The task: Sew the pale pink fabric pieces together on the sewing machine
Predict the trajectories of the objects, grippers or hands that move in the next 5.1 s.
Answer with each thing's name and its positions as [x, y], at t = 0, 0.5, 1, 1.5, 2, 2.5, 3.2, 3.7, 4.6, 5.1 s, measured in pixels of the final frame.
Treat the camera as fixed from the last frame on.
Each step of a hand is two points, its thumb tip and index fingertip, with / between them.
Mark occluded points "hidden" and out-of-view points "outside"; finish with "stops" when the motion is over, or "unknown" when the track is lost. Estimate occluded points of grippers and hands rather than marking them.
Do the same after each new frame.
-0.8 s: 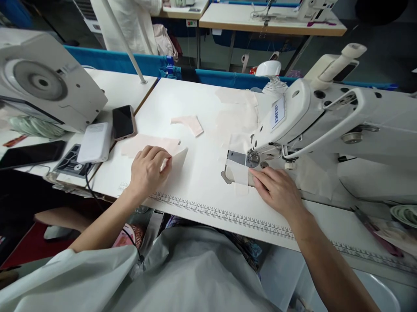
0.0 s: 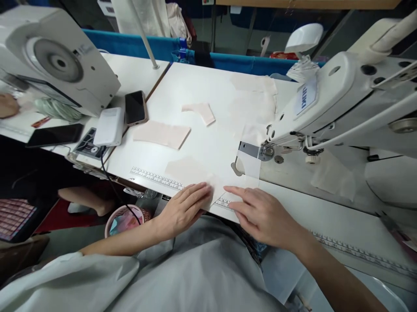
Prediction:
long pale pink fabric piece: [194, 178] [195, 178] [234, 176] [246, 167] [246, 167] [245, 167] [239, 166] [239, 163] [238, 159] [234, 161]
left hand: [203, 207]/[216, 194] [203, 198]/[211, 198] [246, 168]/[240, 170] [251, 155]/[250, 158] [252, 155]/[252, 157] [253, 155]/[252, 157] [251, 156]/[250, 154] [228, 156]/[228, 153] [232, 166]/[239, 163] [265, 193]/[288, 191]
right hand: [239, 208]/[230, 208] [228, 221]/[217, 214] [252, 202]/[238, 192] [262, 185]/[251, 182] [261, 184]/[251, 183] [265, 180]/[255, 180] [263, 170]/[258, 162] [265, 171]/[257, 161] [264, 172]/[257, 162] [382, 190]/[373, 187]

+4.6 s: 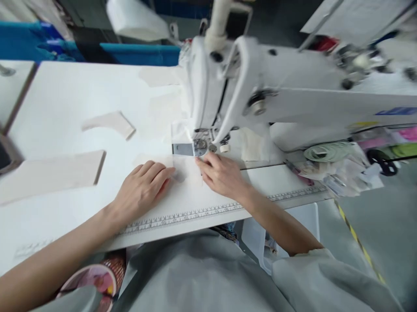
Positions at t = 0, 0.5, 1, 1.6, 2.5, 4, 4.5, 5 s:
long pale pink fabric piece: [171, 168] [165, 174] [165, 174] [165, 174] [165, 174] [165, 174] [165, 174] [159, 171]
sheer cream fabric piece: [253, 144] [253, 144] [253, 150] [254, 191] [186, 178] [191, 171] stops
left hand: [168, 178]/[176, 171] [202, 195]/[220, 183] [252, 167]/[258, 161] [263, 204]/[268, 185] [189, 157]/[189, 161] [187, 156]/[186, 157] [180, 154]/[179, 154] [196, 188]/[204, 178]
right hand: [202, 168]/[195, 160] [279, 147]/[276, 146] [277, 157]/[270, 154] [270, 189]/[264, 193] [199, 184]/[195, 187] [204, 173]/[199, 165] [201, 175]/[198, 167] [200, 176]/[202, 171]

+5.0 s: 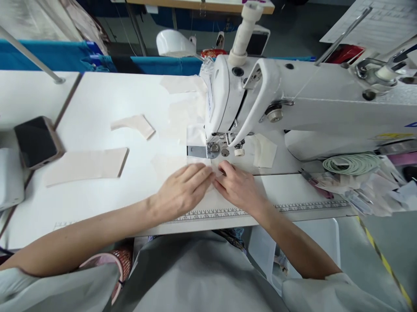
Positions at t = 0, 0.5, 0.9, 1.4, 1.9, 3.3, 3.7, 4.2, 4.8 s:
long pale pink fabric piece: [176, 170] [176, 170] [175, 169] [175, 162] [176, 155] [179, 151] [180, 151] [181, 154] [183, 153]
sheer cream fabric piece: [201, 172] [200, 171] [200, 170] [199, 164] [199, 160] stops
left hand: [209, 189]/[217, 180] [203, 177]/[204, 171] [205, 184]/[206, 168] [204, 177]/[205, 162] [206, 173]/[207, 159] [205, 171]/[207, 156] [205, 172]/[208, 156] [203, 176]/[205, 174] [204, 173]/[207, 173]
right hand: [212, 178]/[214, 174] [213, 176]/[210, 171] [213, 177]/[210, 169] [213, 170]/[209, 161] [213, 166]/[209, 158] [229, 146]/[230, 152] [227, 150]/[229, 152] [220, 171]/[216, 172] [221, 176]/[218, 174]

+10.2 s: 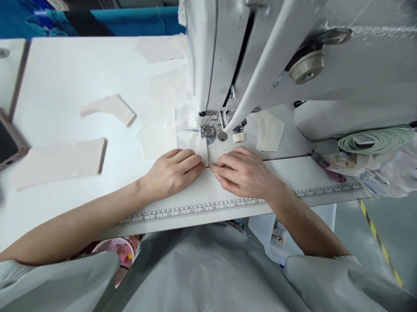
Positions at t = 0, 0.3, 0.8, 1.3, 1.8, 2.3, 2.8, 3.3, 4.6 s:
long pale pink fabric piece: [169, 140] [169, 140] [167, 140] [167, 140] [168, 140] [167, 141] [166, 142] [163, 139] [161, 134]
sheer cream fabric piece: [193, 144] [192, 144] [192, 144] [191, 144] [192, 144] [191, 144] [190, 145] [189, 143] [187, 133]
left hand: [198, 167]/[202, 168] [198, 168]/[202, 169] [200, 167]/[203, 166] [200, 168]/[205, 166] [200, 168]/[201, 168] [201, 168]/[201, 168] [201, 172]/[204, 170] [204, 179]/[203, 173] [200, 162]/[205, 150]
right hand: [217, 174]/[211, 171] [220, 172]/[211, 169] [218, 176]/[210, 172] [215, 176]/[208, 170] [216, 175]/[209, 171] [220, 171]/[210, 167] [216, 175]/[209, 168] [216, 175]/[207, 168] [213, 155]/[206, 146]

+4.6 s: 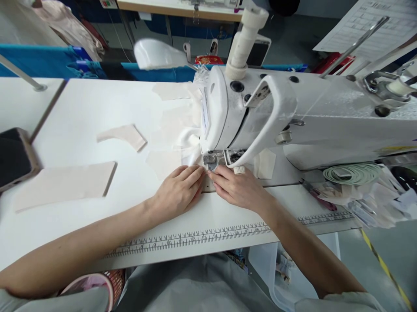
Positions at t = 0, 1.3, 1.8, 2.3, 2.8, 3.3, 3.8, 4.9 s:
long pale pink fabric piece: [173, 163] [176, 140] [182, 133] stops
sheer cream fabric piece: [194, 162] [190, 144] [191, 139] stops
small curved pale pink fabric piece: [128, 134] [128, 134] [137, 134] [135, 145] [184, 213] [198, 187] [195, 187] [199, 183]
long pale pink fabric piece: [66, 184] [66, 184] [66, 184] [66, 184] [66, 184] [66, 184] [66, 184] [129, 200]
left hand: [202, 187]/[207, 176] [195, 165]/[200, 153] [148, 133]/[151, 132] [131, 146]/[133, 151] [178, 189]/[175, 192] [193, 196]/[197, 187] [184, 219]/[196, 205] [141, 191]/[143, 188]
right hand: [215, 181]/[208, 172] [224, 166]/[223, 168] [223, 172]/[219, 170] [222, 174]/[216, 172] [221, 181]/[221, 187] [208, 191]/[200, 178] [206, 189]/[203, 175] [212, 187]/[203, 179]

